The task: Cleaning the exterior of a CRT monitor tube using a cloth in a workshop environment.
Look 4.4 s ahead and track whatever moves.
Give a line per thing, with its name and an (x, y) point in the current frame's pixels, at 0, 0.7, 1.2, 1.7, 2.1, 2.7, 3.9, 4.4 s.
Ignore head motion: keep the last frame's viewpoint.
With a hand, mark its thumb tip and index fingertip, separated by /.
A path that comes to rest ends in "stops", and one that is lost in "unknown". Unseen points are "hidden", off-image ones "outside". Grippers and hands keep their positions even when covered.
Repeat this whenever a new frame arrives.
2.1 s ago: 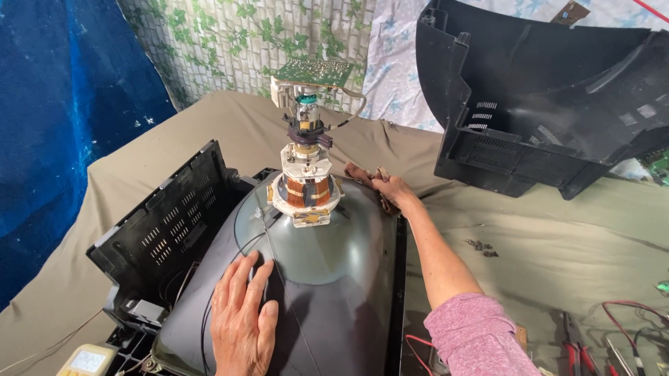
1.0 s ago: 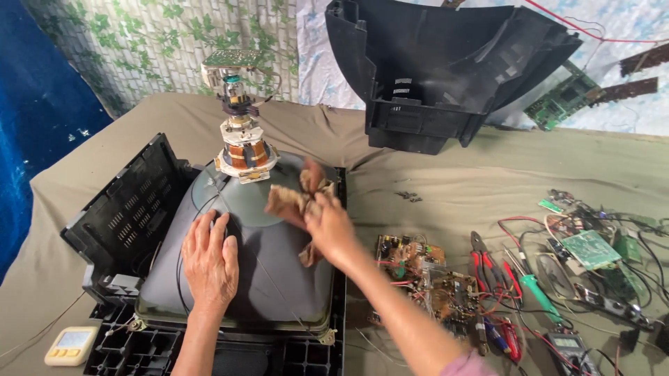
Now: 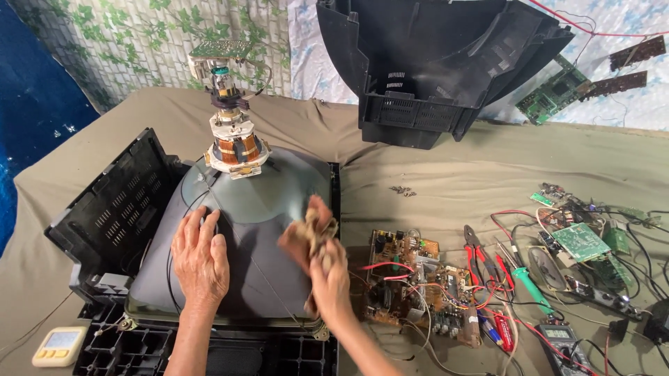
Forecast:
brown and beige cloth: (308, 240) (265, 189) (303, 237) (255, 231) (283, 188) (283, 265) (300, 256) (245, 239)
left hand: (214, 237)/(216, 215) (212, 240)/(216, 215) (212, 239)/(217, 215) (215, 239)/(217, 214) (214, 239)/(217, 215) (214, 238)/(217, 216) (212, 238)/(216, 216) (197, 239)/(211, 216)
right hand: (317, 257)/(321, 241) (281, 211)/(281, 184) (314, 259)/(322, 234) (269, 261)/(269, 228) (295, 206)/(300, 184) (297, 291)/(303, 260) (311, 277)/(322, 248) (257, 265)/(258, 230)

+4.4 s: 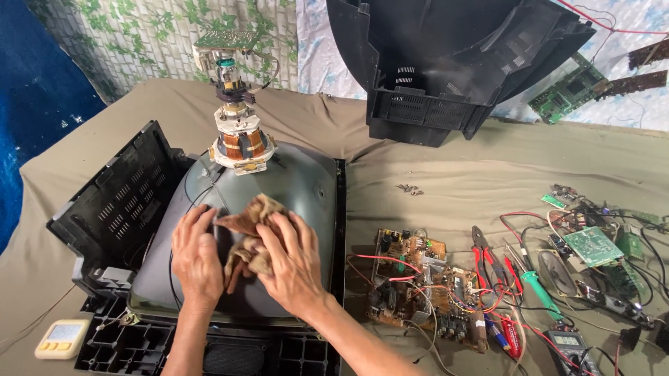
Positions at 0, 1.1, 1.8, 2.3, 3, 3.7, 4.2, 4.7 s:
brown and beige cloth: (249, 236) (196, 242) (194, 227) (224, 266) (224, 215) (197, 236) (241, 258) (193, 239)
left hand: (199, 236)/(214, 211) (208, 251)/(181, 226) (210, 236)/(188, 211) (245, 283)/(227, 256) (240, 225)/(217, 201) (201, 252)/(178, 223) (256, 278)/(244, 246) (198, 253)/(174, 226)
right hand: (260, 263)/(262, 227) (261, 256)/(265, 221) (260, 254)/(264, 222) (275, 239)/(279, 210) (270, 206)/(283, 172) stops

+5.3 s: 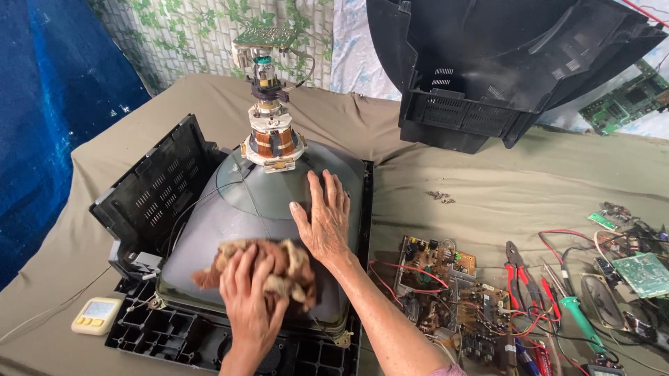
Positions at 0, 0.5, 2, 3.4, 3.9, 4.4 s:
brown and beige cloth: (266, 269) (199, 259) (235, 216) (255, 221) (258, 198) (257, 248)
left hand: (283, 294)/(272, 261) (206, 272)/(178, 243) (247, 229)/(227, 200) (268, 241)/(256, 205) (277, 212)/(268, 177) (272, 270)/(265, 234)

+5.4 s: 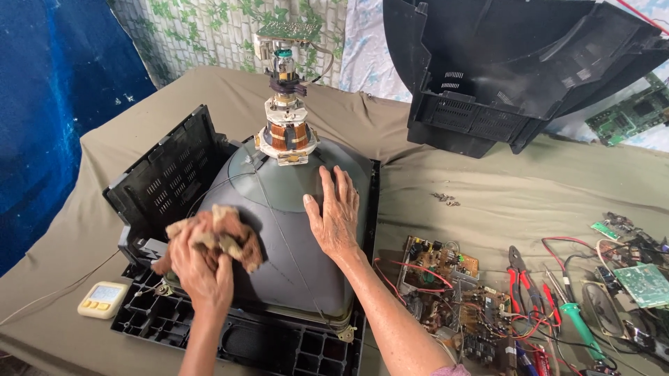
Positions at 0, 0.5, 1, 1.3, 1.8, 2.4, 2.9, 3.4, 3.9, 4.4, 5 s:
brown and beige cloth: (216, 239) (286, 272) (268, 212) (257, 243) (308, 292) (230, 223) (210, 254) (217, 219) (208, 244) (215, 143) (207, 177)
left hand: (221, 255)/(200, 226) (308, 291)/(298, 261) (277, 232)/(274, 196) (270, 266)/(261, 229) (322, 310)/(328, 287) (236, 238)/(228, 205) (214, 270)/(194, 243) (218, 232)/(205, 205) (210, 259)/(219, 266) (213, 145)/(218, 145) (206, 178)/(208, 179)

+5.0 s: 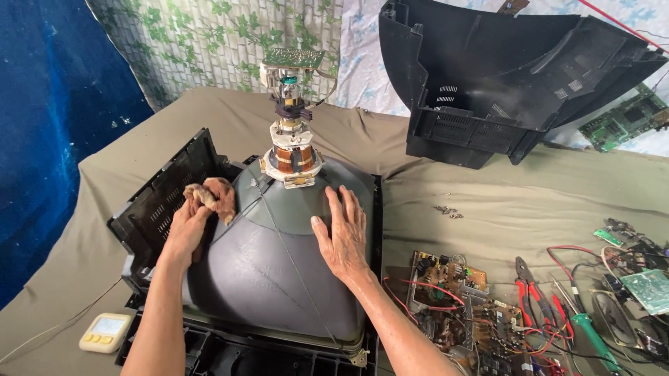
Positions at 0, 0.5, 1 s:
brown and beige cloth: (211, 203) (228, 186) (237, 160)
left hand: (211, 204)/(212, 205) (228, 183)/(231, 174) (236, 161)/(240, 158)

